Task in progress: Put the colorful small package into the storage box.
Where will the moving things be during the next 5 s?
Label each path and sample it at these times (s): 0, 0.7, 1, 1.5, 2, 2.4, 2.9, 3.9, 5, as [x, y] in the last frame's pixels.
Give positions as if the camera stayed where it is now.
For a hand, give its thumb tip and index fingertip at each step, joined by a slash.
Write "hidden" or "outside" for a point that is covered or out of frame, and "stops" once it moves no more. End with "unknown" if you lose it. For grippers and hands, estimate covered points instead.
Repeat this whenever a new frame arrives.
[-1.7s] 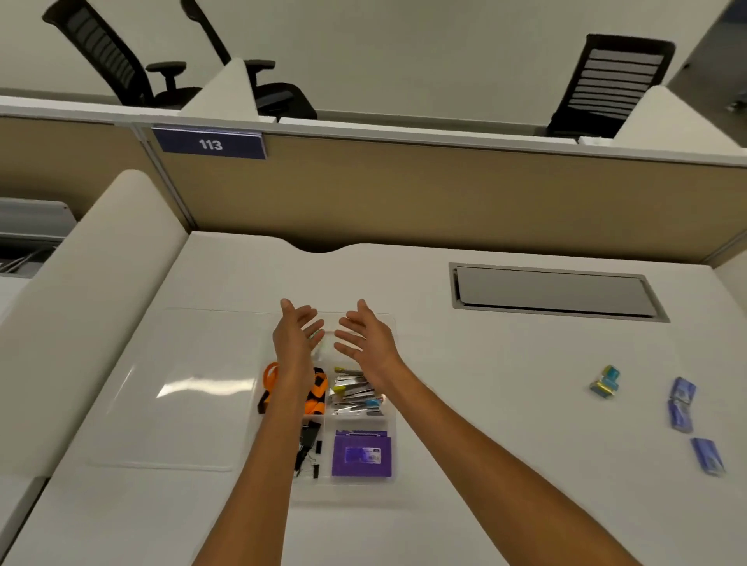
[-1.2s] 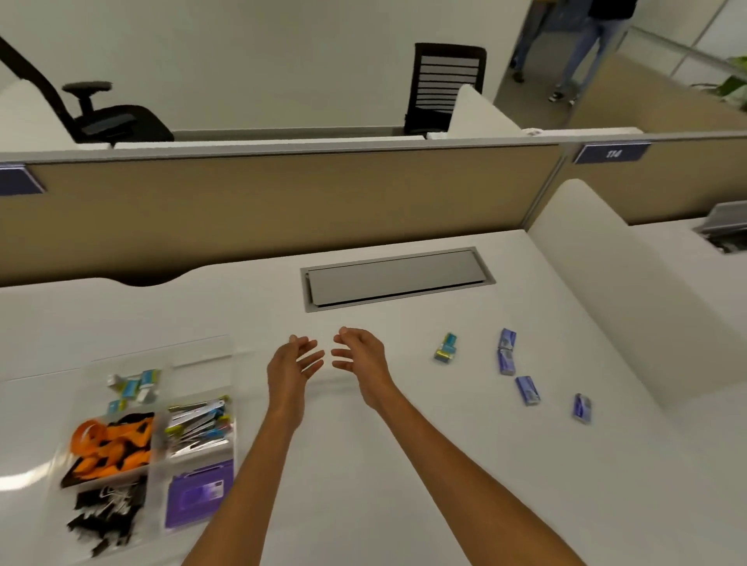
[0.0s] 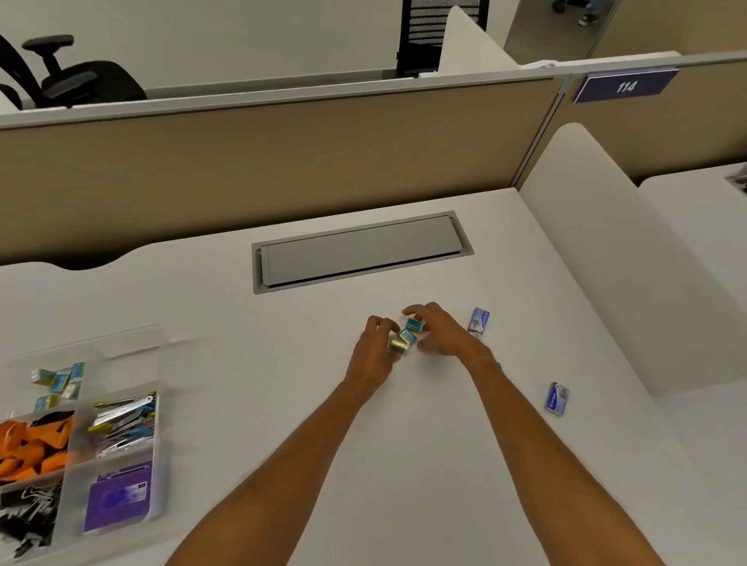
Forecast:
teal and yellow small packages: [406, 335] [400, 334] [373, 341] [370, 338] [353, 337] [268, 335] [106, 367] hidden hidden
left hand: [402, 352]/[396, 332] [393, 345]/[386, 328] [358, 335]/[369, 328] [356, 332]/[361, 322] [304, 324]/[334, 313] [190, 333]/[242, 312] [12, 381]/[87, 348] outside/[24, 366] [371, 347]/[385, 345]
right hand: [417, 345]/[406, 316] [394, 346]/[395, 325] [384, 336]/[380, 321] [392, 328]/[375, 323] [384, 321]/[355, 316] [315, 313]/[269, 312] [152, 330]/[108, 342] [81, 335]/[86, 351] [453, 350]/[448, 347]

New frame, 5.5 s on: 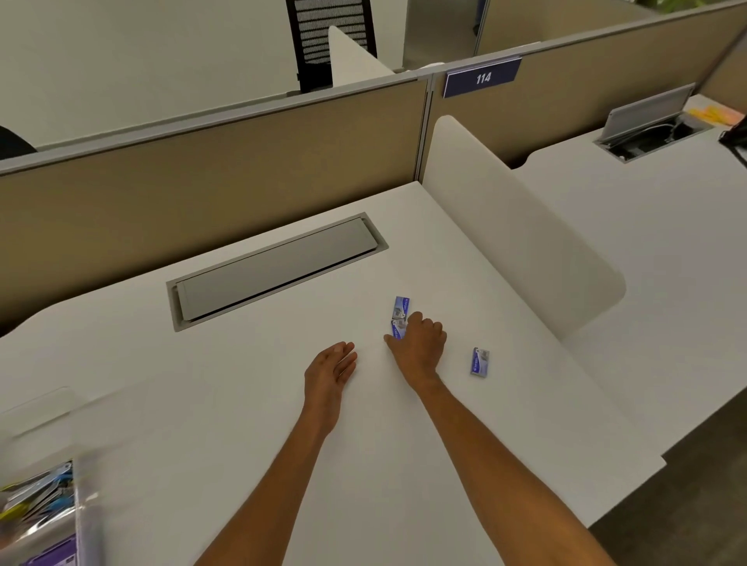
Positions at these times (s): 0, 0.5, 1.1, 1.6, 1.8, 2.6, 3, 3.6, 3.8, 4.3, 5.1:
small blue box: [400, 307] [400, 307] [400, 307] [400, 307] [401, 308] [471, 352] [479, 362] [357, 360] [322, 367] [200, 395] [49, 427]
small blue box: [398, 328] [368, 341] [366, 348] [367, 354] [367, 356] hidden hidden hidden hidden hidden hidden
small blue box: [424, 357] [424, 357] [425, 360] [374, 346] [372, 349] [367, 357] [363, 360] [333, 365] [304, 372] [170, 407] [3, 447]
small blue box: [480, 362] [480, 362] [480, 362] [480, 362] [480, 362] [480, 362] [489, 363] [366, 359] [330, 365] [207, 394] [44, 429]
left hand: [341, 353]/[347, 349] [341, 342]/[359, 346] [344, 328]/[369, 337] [360, 326]/[383, 336] [365, 334]/[381, 339] [360, 340]/[376, 346] [354, 344]/[372, 350] [314, 355]/[338, 350] [283, 361]/[306, 352] [87, 418]/[160, 388] outside/[16, 429]
right hand: [386, 334]/[412, 326] [358, 348]/[379, 332] [420, 384]/[416, 345] [368, 358]/[373, 318] [392, 324]/[404, 292] [462, 367]/[471, 339] [473, 382]/[481, 352] [349, 378]/[359, 351] [320, 359]/[322, 350] [224, 360]/[189, 378] [26, 392]/[21, 418]

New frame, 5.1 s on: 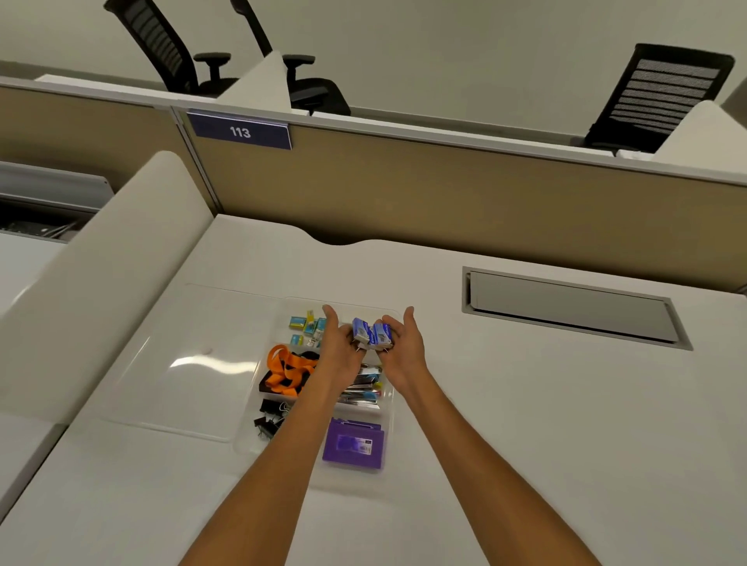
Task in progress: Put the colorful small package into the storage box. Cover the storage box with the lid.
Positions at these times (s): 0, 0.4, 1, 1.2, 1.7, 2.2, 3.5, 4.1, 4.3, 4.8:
clear plastic lid: [187, 362] [187, 362] [187, 362] [187, 362] [185, 363] [188, 353] [321, 377] stops
left hand: [332, 306]/[365, 324] [330, 297]/[344, 316] [211, 342]/[213, 342] [153, 408]/[154, 421] [152, 431]/[158, 444] [154, 413]/[122, 400] [289, 495]/[327, 461] [299, 508]/[335, 478] [297, 509]/[332, 476] [316, 474]/[324, 457]
right hand: [404, 308]/[378, 320] [409, 305]/[389, 314] [413, 323]/[403, 321] [415, 346]/[402, 343] [414, 387]/[400, 388] [415, 398]/[400, 402] [368, 455]/[381, 441] [376, 456]/[390, 437] [376, 455]/[390, 437] [380, 450]/[398, 428]

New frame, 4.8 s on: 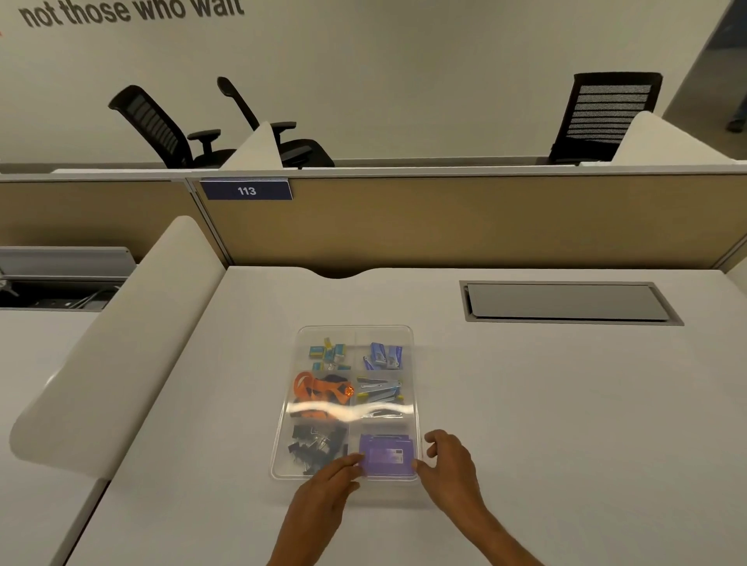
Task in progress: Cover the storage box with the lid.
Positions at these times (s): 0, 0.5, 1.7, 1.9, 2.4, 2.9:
left hand: [356, 483]/[361, 467] [327, 368]/[316, 353] [347, 381]/[326, 344] [347, 380]/[327, 344] [343, 386]/[325, 349] [342, 381]/[319, 346]
right hand: [411, 454]/[425, 432] [353, 377]/[378, 344] [354, 378]/[383, 342] [354, 378]/[382, 342] [351, 382]/[382, 342] [349, 385]/[380, 343]

